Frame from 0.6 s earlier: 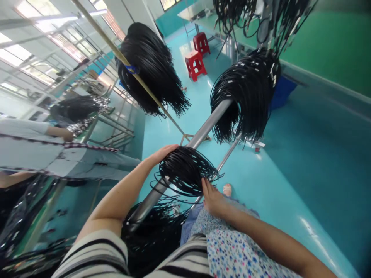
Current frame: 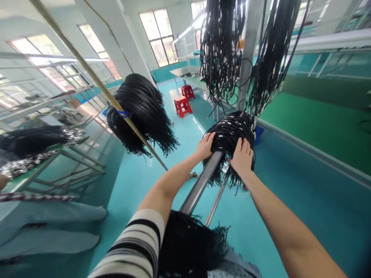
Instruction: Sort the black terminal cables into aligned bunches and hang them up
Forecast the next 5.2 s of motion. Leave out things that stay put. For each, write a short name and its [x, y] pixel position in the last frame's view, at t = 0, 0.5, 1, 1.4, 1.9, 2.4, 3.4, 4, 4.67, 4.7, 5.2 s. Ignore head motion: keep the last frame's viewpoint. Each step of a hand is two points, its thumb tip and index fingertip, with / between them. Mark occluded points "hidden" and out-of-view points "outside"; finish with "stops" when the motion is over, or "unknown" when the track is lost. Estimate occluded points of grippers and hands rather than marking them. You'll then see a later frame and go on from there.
bunch of black cables with metal terminals: [226, 143] [223, 140] [212, 158] [218, 158] [216, 162] [215, 166] [213, 175] [203, 194] [210, 181] [210, 181] [209, 184]
left hand: [213, 150]/[214, 133] [212, 143]/[216, 134] [199, 161]/[208, 146] [231, 135]/[230, 131] [211, 145]/[212, 135] [220, 146]/[212, 148] [216, 155]/[205, 163] [211, 168]/[197, 169] [203, 160]/[194, 168] [203, 159]/[193, 167] [201, 159]/[198, 169]
right hand: [230, 155]/[241, 138] [236, 150]/[233, 139] [225, 164]/[229, 148] [229, 141]/[231, 140] [230, 145]/[227, 137] [230, 156]/[226, 154] [231, 176]/[227, 172] [222, 216]/[215, 224] [228, 190]/[227, 185] [230, 186]/[229, 182] [232, 195]/[226, 183]

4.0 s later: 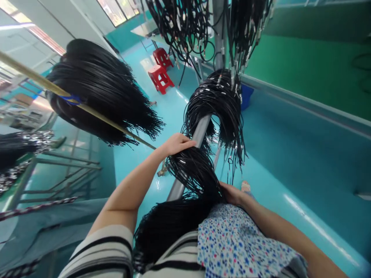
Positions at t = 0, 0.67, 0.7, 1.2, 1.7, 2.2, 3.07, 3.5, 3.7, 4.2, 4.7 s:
bunch of black cables with metal terminals: [194, 168] [198, 154] [198, 154] [197, 159] [194, 158] [184, 160] [179, 163] [187, 164] [191, 162] [184, 165] [197, 169]
left hand: [196, 142]/[181, 146] [187, 134]/[179, 145] [186, 134]/[178, 145] [185, 134]/[185, 145] [177, 133]/[174, 148] [174, 154]/[157, 163] [156, 156]/[154, 164] [160, 154]/[170, 150] [170, 153]/[183, 158] [167, 149]/[175, 152] [172, 162]/[172, 149]
right hand: [217, 181]/[212, 188] [220, 158]/[218, 154] [221, 154]/[220, 150] [223, 162]/[217, 152] [188, 128]/[184, 123] [174, 96]/[184, 98] [145, 89]/[153, 90] [166, 128]/[172, 126] [178, 127]/[178, 124] [202, 163]/[202, 150] [197, 158]/[202, 146]

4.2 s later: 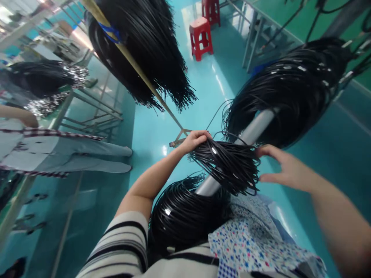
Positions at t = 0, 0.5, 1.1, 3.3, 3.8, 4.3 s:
bunch of black cables with metal terminals: [226, 164] [250, 180] [239, 166] hidden hidden outside
left hand: [208, 136]/[212, 140] [214, 155]/[216, 138] [208, 174]/[212, 147] unknown
right hand: [257, 174]/[257, 155] [264, 171]/[273, 156] [284, 152]/[287, 145] unknown

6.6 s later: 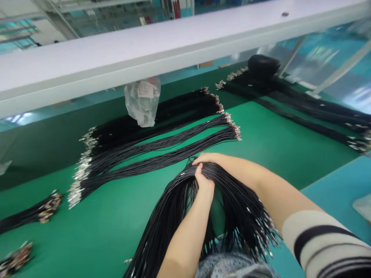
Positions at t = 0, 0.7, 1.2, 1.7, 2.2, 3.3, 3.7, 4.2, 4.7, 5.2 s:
bunch of black cables with metal terminals: [200, 176] [203, 176] [213, 177] [229, 162] [217, 164] [194, 197] [188, 195] [188, 178] [192, 173] [165, 190]
left hand: [202, 164]/[204, 160] [231, 191]/[228, 186] [231, 170]/[242, 166] [246, 152]/[248, 146] unknown
right hand: [195, 164]/[197, 165] [236, 194]/[233, 180] [251, 192]/[241, 171] [273, 159]/[254, 156] [261, 160]/[245, 150] [195, 252]/[194, 256] [169, 240]/[165, 251] [184, 224]/[186, 220] [159, 236]/[167, 225] [109, 234]/[106, 233]

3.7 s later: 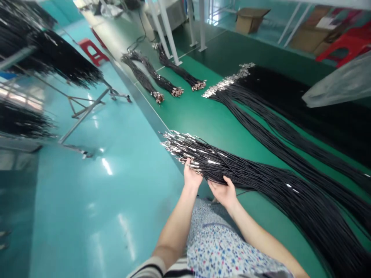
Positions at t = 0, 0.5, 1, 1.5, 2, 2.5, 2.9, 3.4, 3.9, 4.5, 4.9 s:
bunch of black cables with metal terminals: [278, 185] [277, 190] [289, 197] [249, 165] [244, 156] [261, 162] [260, 163] [260, 163] stops
left hand: [191, 157]/[198, 154] [205, 131]/[200, 133] [229, 147]/[229, 146] [224, 130]/[225, 127] [206, 126]/[213, 124] [323, 262]/[339, 240] [315, 272]/[313, 247] [353, 267]/[360, 247] [304, 275]/outside outside outside
right hand: [224, 175]/[215, 174] [237, 185]/[235, 184] [222, 165]/[224, 168] [216, 131]/[214, 128] [248, 206]/[240, 201] outside outside outside outside outside outside

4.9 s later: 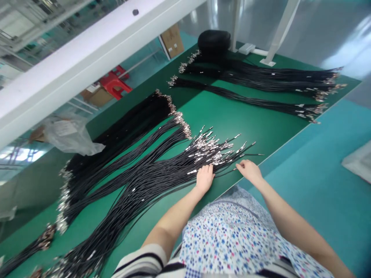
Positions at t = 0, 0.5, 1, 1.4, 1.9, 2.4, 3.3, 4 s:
left hand: [215, 174]/[212, 165] [212, 171]/[213, 171] [215, 205]/[217, 203] [214, 190]/[222, 191] [218, 185]/[217, 192] [219, 164]/[216, 172] [223, 169]/[224, 174] [229, 170]/[230, 174]
right hand: [237, 164]/[240, 168] [233, 182]/[233, 183] [224, 166]/[218, 164] [215, 186]/[210, 176] [235, 174]/[229, 170] [227, 179]/[227, 182] [225, 174]/[228, 181] [230, 173]/[230, 174]

